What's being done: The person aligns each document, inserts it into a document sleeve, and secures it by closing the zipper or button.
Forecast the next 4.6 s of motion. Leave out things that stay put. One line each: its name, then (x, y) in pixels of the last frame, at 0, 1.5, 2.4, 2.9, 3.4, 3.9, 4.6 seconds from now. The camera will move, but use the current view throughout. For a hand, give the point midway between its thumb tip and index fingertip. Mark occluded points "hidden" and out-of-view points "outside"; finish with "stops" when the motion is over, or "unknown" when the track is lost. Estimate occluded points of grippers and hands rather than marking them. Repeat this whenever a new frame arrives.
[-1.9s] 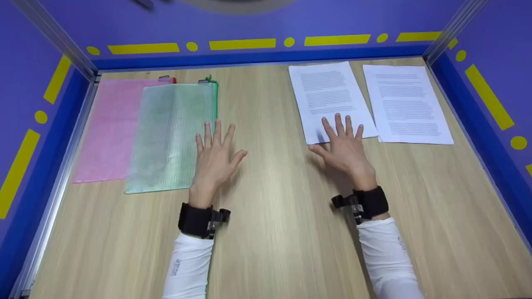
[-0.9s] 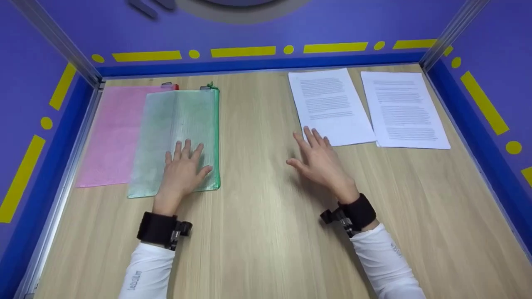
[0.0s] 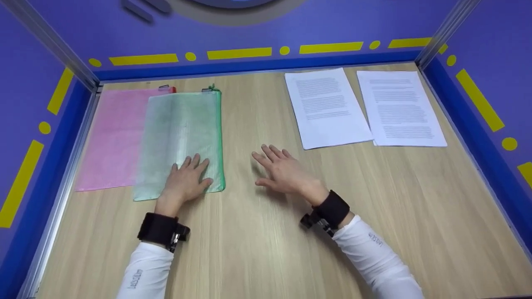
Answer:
green mesh zipper document sleeve: (182, 143) (207, 143) (223, 153) (227, 153) (230, 152) (232, 152) (232, 156)
left hand: (213, 172) (214, 171) (246, 178) (224, 163) (225, 164) (231, 167) (235, 174)
right hand: (257, 170) (247, 190) (277, 166) (268, 173) (273, 168) (276, 162) (279, 158)

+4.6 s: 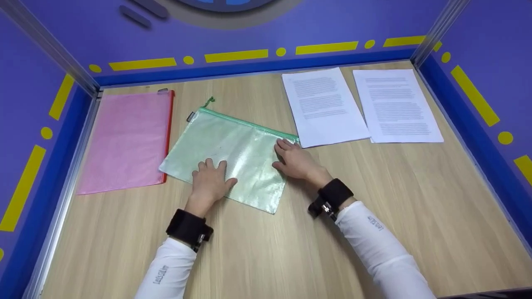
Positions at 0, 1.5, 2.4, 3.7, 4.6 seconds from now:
green mesh zipper document sleeve: (231, 156) (235, 160) (240, 162) (263, 158) (268, 162)
left hand: (234, 175) (213, 162) (219, 167) (220, 146) (214, 135)
right hand: (277, 157) (290, 151) (289, 150) (309, 146) (312, 144)

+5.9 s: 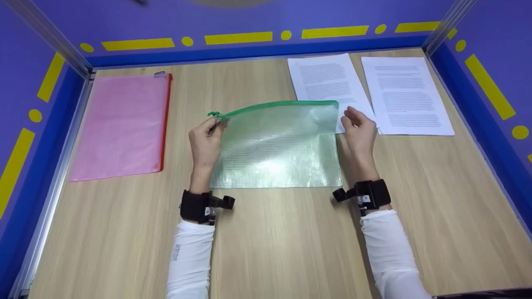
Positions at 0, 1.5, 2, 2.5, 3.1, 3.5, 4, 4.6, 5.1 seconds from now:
left hand: (230, 125) (243, 129) stops
right hand: (345, 116) (252, 130) (249, 132) (254, 131) (256, 131) (255, 130) (259, 127) (264, 122) (271, 118)

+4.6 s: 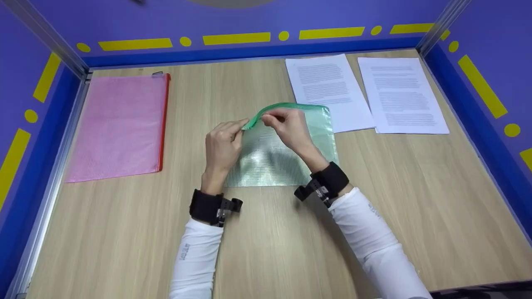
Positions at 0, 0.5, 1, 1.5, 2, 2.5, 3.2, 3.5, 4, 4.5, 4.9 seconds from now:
left hand: (249, 127) (247, 127) (242, 126) (241, 125) (233, 123) (228, 122) (224, 121) (223, 121) (226, 122) stops
right hand: (265, 121) (272, 117) (280, 116) (290, 112) (304, 110) (322, 110) (343, 110) (348, 111) (349, 111) (311, 110) (299, 117)

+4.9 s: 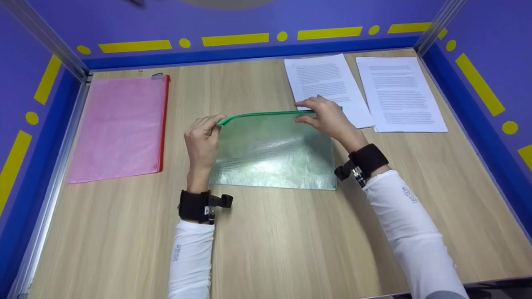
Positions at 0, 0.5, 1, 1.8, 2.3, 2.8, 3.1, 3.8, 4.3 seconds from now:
green mesh zipper document sleeve: (276, 150) (277, 154) (274, 143) (266, 110) (262, 101) (253, 112) (252, 118) (249, 127) (250, 125)
left hand: (227, 122) (228, 121) (220, 115) (235, 127) (244, 134) (227, 137) (222, 142) (216, 142) (238, 149)
right hand: (298, 117) (299, 123) (305, 118) (311, 114) (306, 114) (300, 128) (294, 134) (293, 138) (290, 156)

